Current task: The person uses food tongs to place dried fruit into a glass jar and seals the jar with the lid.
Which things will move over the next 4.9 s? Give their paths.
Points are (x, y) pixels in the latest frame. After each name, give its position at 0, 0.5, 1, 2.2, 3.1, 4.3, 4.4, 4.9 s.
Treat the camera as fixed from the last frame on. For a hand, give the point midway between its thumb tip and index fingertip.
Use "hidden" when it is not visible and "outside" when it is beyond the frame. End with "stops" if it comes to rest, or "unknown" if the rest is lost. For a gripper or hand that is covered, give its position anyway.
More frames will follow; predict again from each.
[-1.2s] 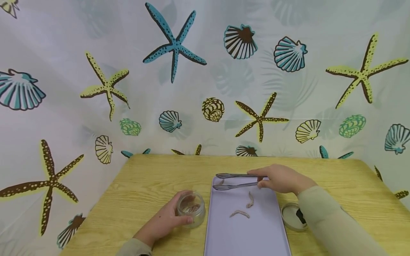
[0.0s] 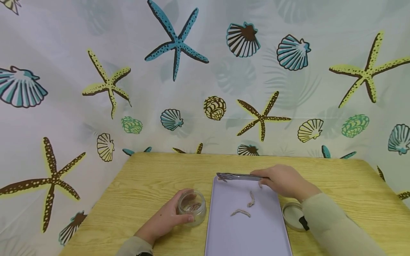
metal food tongs: (249, 177) (247, 181) (234, 190) (230, 195) (244, 196) (269, 207) stops
short dried fruit strip: (223, 179) (217, 181) (201, 192) hidden hidden hidden hidden hidden
right hand: (240, 173) (242, 177) (230, 185) (225, 188) (239, 191) (260, 198) stops

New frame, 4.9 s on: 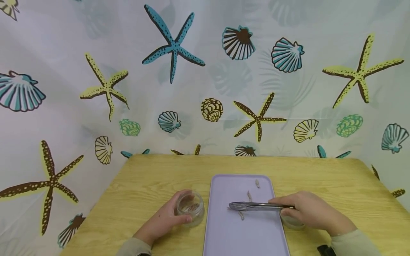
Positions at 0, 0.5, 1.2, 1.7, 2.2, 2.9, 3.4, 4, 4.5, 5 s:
metal food tongs: (265, 206) (262, 204) (240, 192) (228, 189) (222, 192) (233, 192) (246, 192) (267, 187) (279, 188) (286, 187)
long curved dried fruit strip: (240, 212) (235, 211) (211, 194) (200, 192) (195, 200) stops
right hand: (257, 199) (255, 197) (236, 189) (225, 187) (219, 187) (227, 188) (239, 188) (256, 184) (267, 184) (272, 185)

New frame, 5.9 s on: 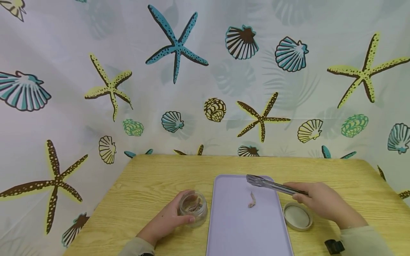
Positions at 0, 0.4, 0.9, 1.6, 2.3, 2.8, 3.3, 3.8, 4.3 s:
metal food tongs: (279, 187) (268, 191) (249, 194) (227, 199) (232, 197) (250, 191) (268, 193) (278, 196) (276, 197)
small dried fruit piece: (252, 182) (240, 186) (220, 191) (197, 198) hidden hidden hidden hidden hidden
right hand: (269, 184) (259, 187) (244, 191) (224, 193) (227, 192) (243, 188) (258, 189) (267, 193) (265, 193)

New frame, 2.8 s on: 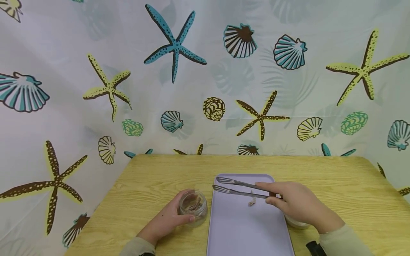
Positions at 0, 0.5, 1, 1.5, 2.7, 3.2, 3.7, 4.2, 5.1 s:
metal food tongs: (250, 190) (267, 192) (278, 195) (276, 195) (263, 192) (256, 191) (244, 191) (234, 192) (218, 194)
bent dried fruit strip with thick end: (252, 201) (252, 201) (252, 201) (257, 197) (243, 194) (237, 194) (225, 193) (215, 195) (198, 205)
right hand: (243, 187) (257, 188) (266, 191) (265, 191) (254, 189) (250, 188) (239, 188) (231, 188) (215, 189)

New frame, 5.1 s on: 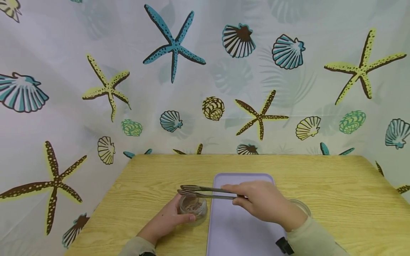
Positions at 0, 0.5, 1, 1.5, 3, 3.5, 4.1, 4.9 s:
metal food tongs: (218, 193) (229, 189) (245, 189) (264, 189) (328, 197) (327, 197) (323, 195) (323, 195)
round beige jar lid: (301, 209) (301, 209) (301, 209) (301, 209) (301, 209) (301, 209) (301, 209) (292, 210)
right hand: (214, 188) (225, 186) (238, 186) (253, 185) (309, 192) (301, 184) (278, 198) (275, 201)

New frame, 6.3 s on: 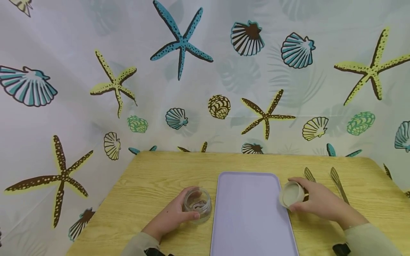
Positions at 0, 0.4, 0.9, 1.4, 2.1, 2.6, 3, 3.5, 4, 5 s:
round beige jar lid: (291, 195) (279, 187) (237, 182) (207, 191) (201, 199) (200, 197) stops
right hand: (268, 185) (254, 177) (218, 175) (192, 183) (187, 193) (185, 192) (194, 194) (185, 192) stops

